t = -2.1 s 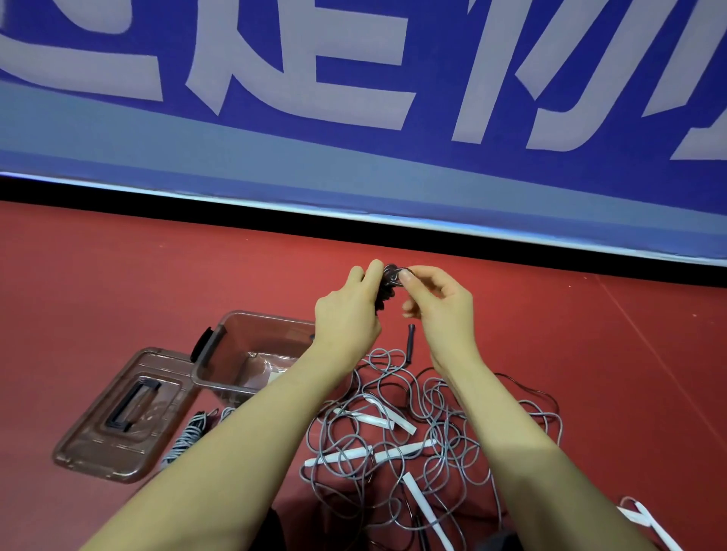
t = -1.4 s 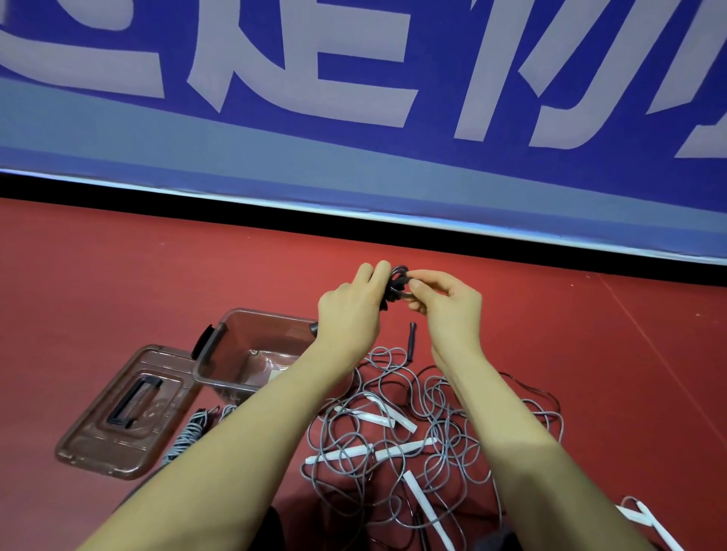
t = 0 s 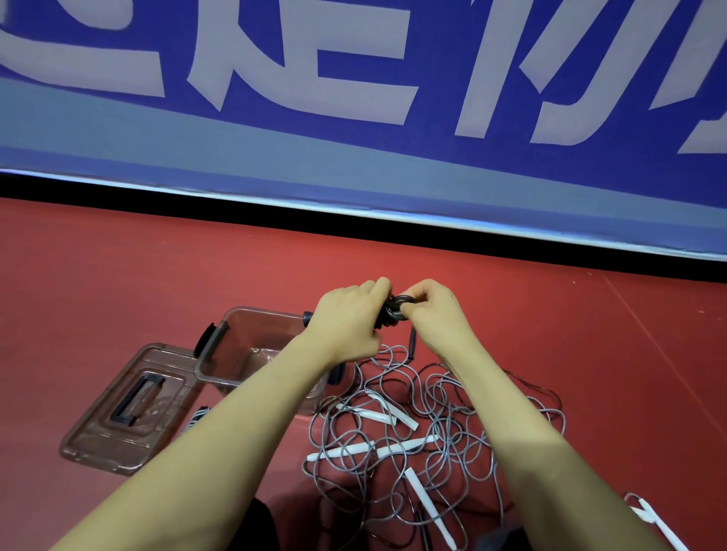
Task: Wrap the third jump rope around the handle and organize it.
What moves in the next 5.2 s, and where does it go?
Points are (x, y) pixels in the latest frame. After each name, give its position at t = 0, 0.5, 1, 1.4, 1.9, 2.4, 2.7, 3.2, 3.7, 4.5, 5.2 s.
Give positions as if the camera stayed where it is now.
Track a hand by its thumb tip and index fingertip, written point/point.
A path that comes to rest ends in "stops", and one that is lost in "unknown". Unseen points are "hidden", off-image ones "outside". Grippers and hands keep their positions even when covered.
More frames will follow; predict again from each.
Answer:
black jump rope: (386, 311) (389, 302) (393, 296) (391, 290) (392, 296) (389, 286) (389, 285) (396, 305) (403, 307) (386, 310) (277, 377)
left hand: (373, 323)/(381, 292) (402, 306)/(392, 286) (392, 288)/(393, 280) (399, 285)/(395, 277) (404, 288)/(393, 272) (410, 278)/(399, 273) (404, 277)/(387, 258) (412, 307)/(383, 297) (416, 313)/(388, 302) (387, 323)/(383, 283) (289, 371)/(270, 365)
right hand: (406, 306)/(401, 300) (405, 303)/(402, 294) (405, 296)/(400, 283) (406, 286)/(403, 271) (412, 286)/(408, 274) (408, 278)/(406, 267) (417, 280)/(405, 269) (412, 297)/(405, 294) (426, 271)/(422, 269) (401, 274)/(397, 275) (305, 387)/(288, 383)

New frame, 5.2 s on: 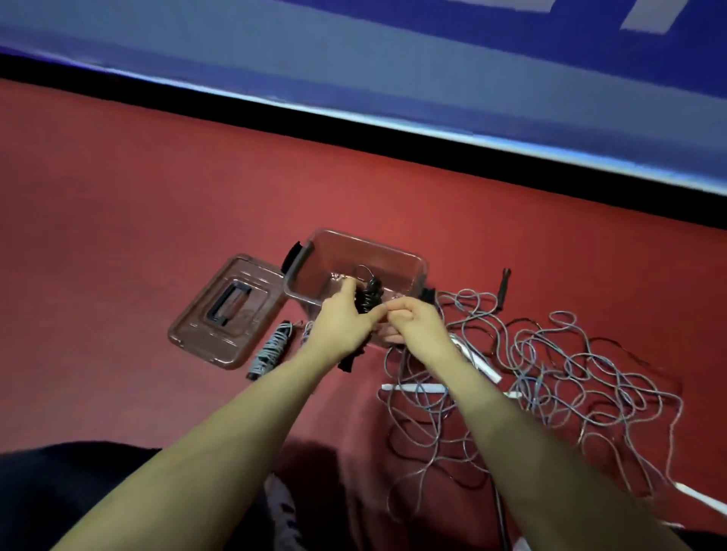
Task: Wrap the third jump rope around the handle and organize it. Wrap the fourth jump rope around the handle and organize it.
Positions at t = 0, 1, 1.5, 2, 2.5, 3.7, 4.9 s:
black jump rope: (366, 304) (337, 354) (334, 377) stops
gray jump rope with white handles: (534, 381) (534, 381) (534, 381) (474, 372) (497, 348) (558, 279) (562, 219)
left hand: (387, 302)/(365, 291) (341, 353)/(325, 341) (421, 360)/(420, 358) (454, 338)/(458, 332) (490, 283)/(480, 285) (557, 281)/(556, 261) (548, 250)/(524, 251)
right hand: (399, 321)/(381, 313) (359, 360)/(348, 355) (457, 364)/(453, 350) (479, 355)/(471, 350) (518, 305)/(510, 300) (584, 188)/(561, 206) (584, 163)/(569, 177)

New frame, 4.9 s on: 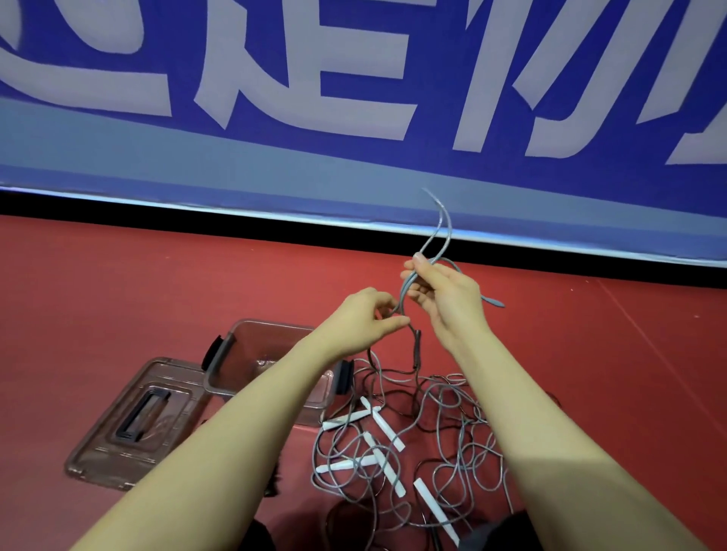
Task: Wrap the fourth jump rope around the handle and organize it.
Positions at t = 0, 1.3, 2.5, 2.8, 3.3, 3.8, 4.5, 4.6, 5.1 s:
gray jump rope with white handles: (411, 295) (402, 308) (410, 305) (415, 301) (397, 291) (411, 290) (400, 292) (413, 304) (406, 295)
left hand: (408, 319)/(393, 321) (411, 303)/(409, 301) (407, 312)/(408, 313) (416, 297)/(414, 305) (392, 259)/(388, 265) (415, 318)/(407, 309) (403, 263)/(406, 275) (406, 293)/(409, 283) (405, 271)/(399, 278)
right hand: (412, 258)/(405, 267) (432, 251)/(425, 256) (424, 257)/(418, 264) (438, 252)/(428, 256) (399, 321)/(398, 337) (427, 265)/(415, 271) (421, 299)/(414, 311) (428, 270)/(417, 282) (424, 288)/(417, 285)

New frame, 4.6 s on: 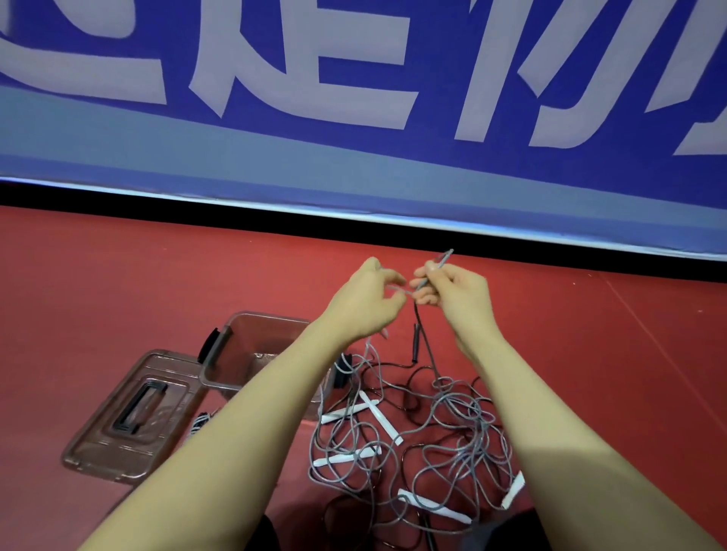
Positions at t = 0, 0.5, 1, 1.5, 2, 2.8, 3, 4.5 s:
gray jump rope with white handles: (411, 298) (404, 289) (407, 285) (428, 292) (397, 287) (406, 282) (393, 299) (380, 306)
left hand: (404, 286)/(406, 276) (402, 264)/(396, 271) (395, 282)/(404, 283) (430, 300)/(432, 297) (397, 252)/(387, 264) (408, 296)/(398, 311) (398, 269)/(397, 287) (401, 300)/(395, 269)
right hand: (427, 263)/(415, 275) (422, 282)/(415, 278) (417, 265)/(402, 272) (450, 230)/(434, 228) (400, 311)/(403, 319) (456, 217)/(438, 220) (414, 267)/(409, 260) (387, 286)/(387, 296)

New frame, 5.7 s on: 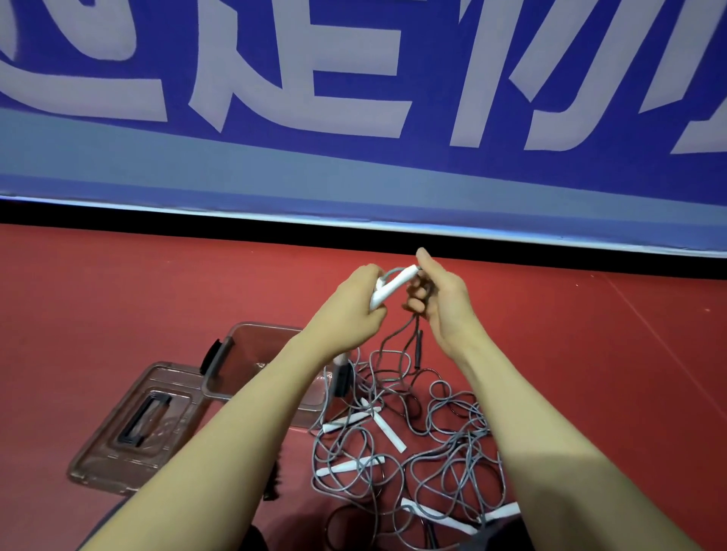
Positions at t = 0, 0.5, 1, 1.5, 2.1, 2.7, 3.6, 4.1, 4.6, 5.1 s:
gray jump rope with white handles: (384, 294) (382, 286) (372, 279) (356, 283) (351, 278) (357, 282) (354, 311) (352, 307) (348, 292) (349, 304)
left hand: (377, 304)/(383, 290) (388, 288)/(383, 277) (379, 263)/(380, 287) (389, 262)/(375, 259) (350, 239)/(355, 248) (345, 237)/(343, 255) (339, 304)/(338, 299) (343, 304)/(337, 294) (338, 289)/(329, 287) (327, 300)/(327, 296)
right hand: (413, 251)/(409, 277) (409, 245)/(410, 268) (407, 254)/(399, 283) (388, 265)/(391, 310) (402, 269)/(395, 313) (419, 266)/(400, 299) (383, 281)/(377, 302) (405, 287)/(393, 286) (375, 314)/(377, 322) (390, 281)/(386, 273)

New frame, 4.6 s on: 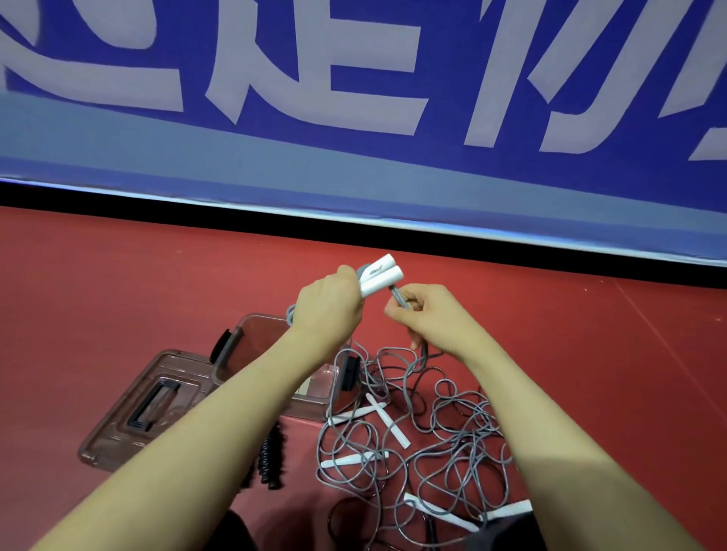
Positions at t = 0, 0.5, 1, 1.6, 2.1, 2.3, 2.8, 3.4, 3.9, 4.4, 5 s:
gray jump rope with white handles: (363, 286) (364, 299) (385, 312) (364, 276) (367, 308) (376, 323) (389, 289) (366, 286) (381, 320) (393, 303) (368, 270)
left hand: (353, 283)/(344, 281) (341, 294)/(342, 290) (373, 305)/(374, 300) (354, 279)/(346, 275) (343, 302)/(347, 295) (356, 310)/(362, 305) (382, 289)/(379, 284) (345, 290)/(345, 279) (365, 309)/(366, 318) (389, 303)/(382, 297) (356, 275)/(347, 257)
right hand: (390, 309)/(392, 317) (407, 277)/(403, 269) (415, 290)/(428, 291) (385, 323)/(390, 323) (395, 293)/(380, 277) (391, 299)/(404, 283) (412, 296)/(409, 294) (391, 324)/(393, 330) (409, 288)/(417, 275) (425, 293)/(428, 287) (382, 322)/(389, 327)

